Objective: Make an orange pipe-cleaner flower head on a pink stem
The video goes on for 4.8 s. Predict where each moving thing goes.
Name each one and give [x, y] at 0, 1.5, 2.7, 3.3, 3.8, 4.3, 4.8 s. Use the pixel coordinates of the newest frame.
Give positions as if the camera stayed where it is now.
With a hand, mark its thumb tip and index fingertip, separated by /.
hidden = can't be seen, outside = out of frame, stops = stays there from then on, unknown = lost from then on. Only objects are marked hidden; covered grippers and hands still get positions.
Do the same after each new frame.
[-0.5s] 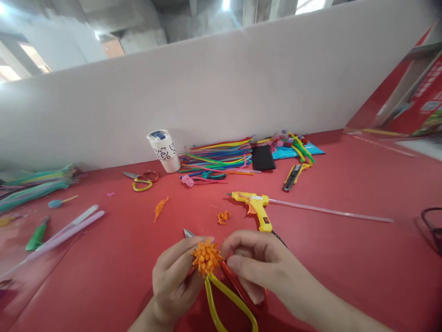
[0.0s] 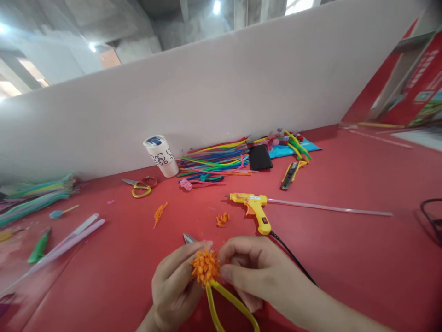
orange pipe-cleaner flower with pink stem: [205, 266] [206, 267] [206, 266] [205, 264] [205, 263] [204, 228] [204, 235]
left hand: [203, 267]/[209, 255] [205, 265]/[211, 254] [205, 263]/[212, 252] [205, 265]/[212, 254] [205, 264]/[214, 255] [210, 236]/[215, 240] [212, 241]/[217, 243]
right hand: [217, 272]/[221, 278] [216, 267]/[218, 278] [218, 267]/[221, 276] [215, 270]/[221, 278] [221, 256]/[226, 266] [215, 253]/[224, 269] [219, 256]/[228, 269]

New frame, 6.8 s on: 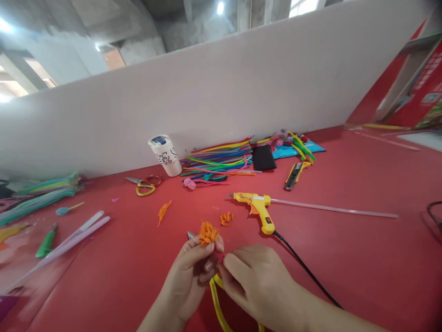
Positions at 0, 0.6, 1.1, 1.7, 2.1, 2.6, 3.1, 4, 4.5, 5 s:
orange pipe-cleaner flower with pink stem: [209, 235] [210, 237] [210, 235] [209, 240] [211, 236] [209, 239] [212, 232] [210, 233] [217, 256] [218, 257]
left hand: [216, 244]/[217, 250] [216, 249]/[216, 254] [221, 246]/[223, 246] [221, 252]/[221, 253] [219, 253]/[220, 249] [219, 249]/[219, 253] [220, 246]/[216, 256] [219, 242]/[221, 250] [221, 256]/[222, 265] [218, 253]/[223, 255]
right hand: [225, 266]/[230, 282] [221, 266]/[231, 275] [228, 261]/[236, 280] [228, 270]/[233, 289] [217, 265]/[227, 275] [225, 263]/[238, 274] [226, 259]/[240, 274] [225, 262]/[237, 277] [225, 260]/[230, 267] [237, 257]/[238, 268]

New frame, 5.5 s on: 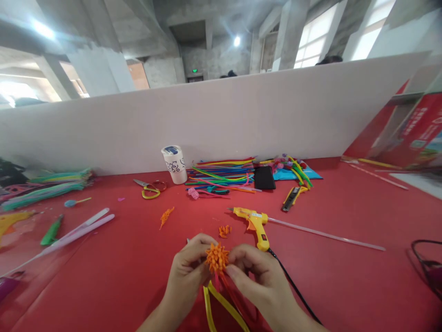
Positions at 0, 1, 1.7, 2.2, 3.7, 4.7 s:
orange pipe-cleaner flower with pink stem: [218, 258] [232, 211] [213, 242] [221, 242] [186, 215] [203, 225]
left hand: [218, 259]/[220, 266] [205, 252]/[202, 250] [218, 250]/[213, 257] [219, 253]/[220, 268] [190, 221]/[193, 226] [208, 232]/[207, 243]
right hand: [228, 268]/[229, 275] [234, 227]/[240, 241] [222, 253]/[224, 256] [227, 254]/[227, 264] [235, 239]/[241, 252] [261, 231]/[268, 242]

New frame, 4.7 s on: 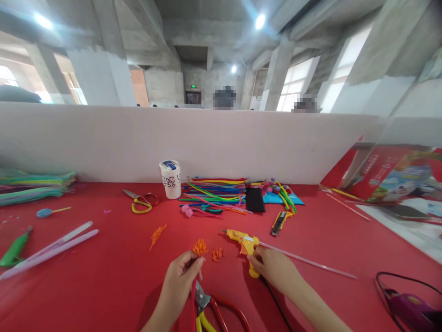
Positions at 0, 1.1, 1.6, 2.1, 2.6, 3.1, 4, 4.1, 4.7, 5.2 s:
orange pipe-cleaner flower with pink stem: [200, 249] [199, 247] [188, 241] [208, 265] [209, 264] [214, 272] [217, 271] [218, 271] [215, 276] [218, 268]
teal-handled needle-nose pliers: [207, 209] hidden [247, 241] [229, 280] [233, 279] stops
left hand: [206, 257]/[203, 269] [203, 256]/[201, 266] [194, 251]/[195, 255] [212, 273]/[214, 275] [218, 278]/[221, 279] [219, 284]/[221, 286] [220, 284]/[222, 288] [220, 286]/[222, 289] [212, 286]/[213, 294] [216, 278]/[216, 292]

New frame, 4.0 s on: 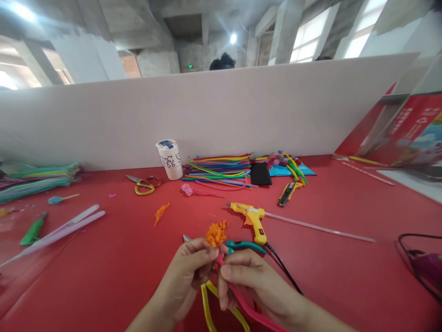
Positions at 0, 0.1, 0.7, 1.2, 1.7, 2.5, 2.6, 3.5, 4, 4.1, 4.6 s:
orange pipe-cleaner flower with pink stem: [215, 237] [216, 237] [215, 243] [217, 235] [217, 237] [218, 247] [219, 250] [208, 237] stops
teal-handled needle-nose pliers: [235, 246] [235, 246] [235, 246] [235, 246] [235, 246] [235, 246] [235, 246] [232, 251] [232, 250] [232, 252] [233, 257]
left hand: [219, 249]/[222, 253] [219, 251]/[221, 254] [212, 252]/[213, 259] [216, 244]/[216, 257] [216, 242]/[215, 259] [224, 253]/[223, 251] [223, 257]/[223, 251] [210, 240]/[208, 241] [208, 238]/[206, 242] [209, 239]/[206, 241] [212, 240]/[212, 243]
right hand: [221, 271]/[225, 297] [221, 273]/[225, 297] [214, 277]/[219, 301] [220, 266]/[225, 293] [218, 267]/[224, 291] [221, 266]/[231, 291] [220, 267]/[229, 290] [240, 239]/[239, 235] [248, 257]/[240, 253] [249, 264]/[242, 255] [244, 234]/[240, 241]

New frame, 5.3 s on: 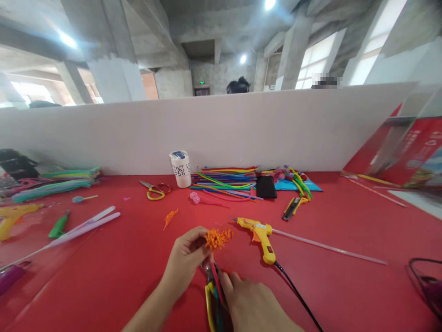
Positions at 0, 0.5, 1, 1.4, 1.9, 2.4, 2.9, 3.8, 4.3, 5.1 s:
orange pipe-cleaner flower with pink stem: [214, 240] [214, 240] [210, 221] [230, 244] [229, 241] [233, 247] [221, 232] [206, 230] stops
teal-handled needle-nose pliers: [219, 295] [251, 247] [273, 219] [256, 224] [251, 229] [254, 245] [270, 212] [245, 245] [244, 247] [244, 244]
left hand: [215, 243]/[214, 244] [214, 242]/[212, 239] [215, 225]/[214, 223] [235, 255]/[235, 256] [229, 248]/[230, 251] [233, 247]/[245, 242] [219, 232]/[223, 224] [202, 229]/[204, 227] [204, 230]/[203, 225] [205, 228]/[207, 221]
right hand: outside/[220, 287] [264, 247]/[243, 244] [266, 228]/[264, 234] [243, 246]/[233, 234] [239, 248]/[232, 236] [244, 259]/[237, 252] [264, 236]/[257, 245] [257, 267]/[249, 267] [260, 267]/[251, 267] [258, 258]/[251, 266]

